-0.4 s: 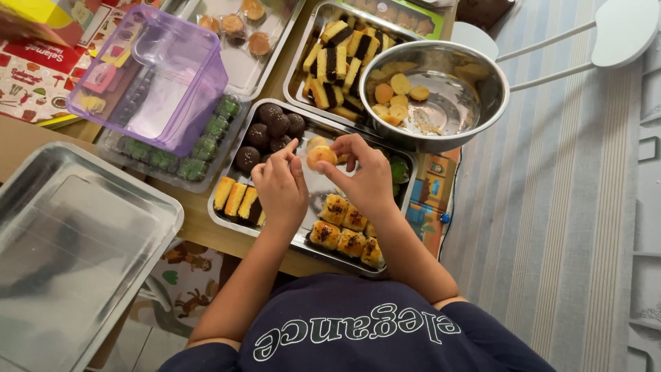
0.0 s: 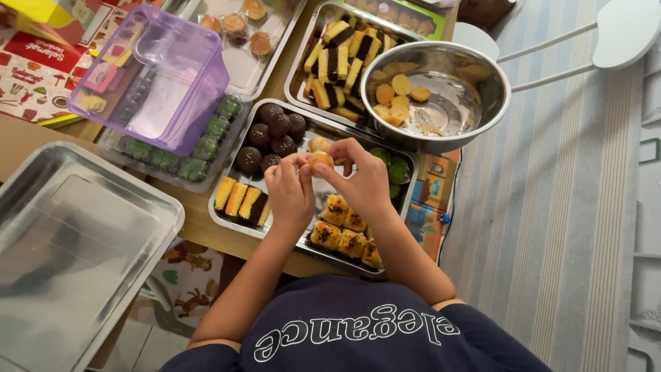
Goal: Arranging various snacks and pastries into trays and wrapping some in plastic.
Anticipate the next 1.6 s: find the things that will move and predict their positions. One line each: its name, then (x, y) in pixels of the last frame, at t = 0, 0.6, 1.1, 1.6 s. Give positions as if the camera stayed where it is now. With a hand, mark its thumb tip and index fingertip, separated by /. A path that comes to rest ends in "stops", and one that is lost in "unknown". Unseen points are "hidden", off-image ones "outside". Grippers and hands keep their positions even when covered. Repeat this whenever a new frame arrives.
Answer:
round golden cookie: (320, 161) (310, 186) (317, 186) (314, 173)
small clear plastic bag: (312, 174) (312, 174) (321, 173) (317, 158)
left hand: (310, 165)/(306, 164) (305, 159)/(295, 147) (313, 176)/(310, 171) (289, 154)/(300, 154)
right hand: (317, 166)/(329, 156) (316, 164)/(315, 161) (329, 157)/(323, 157) (330, 155)/(332, 156)

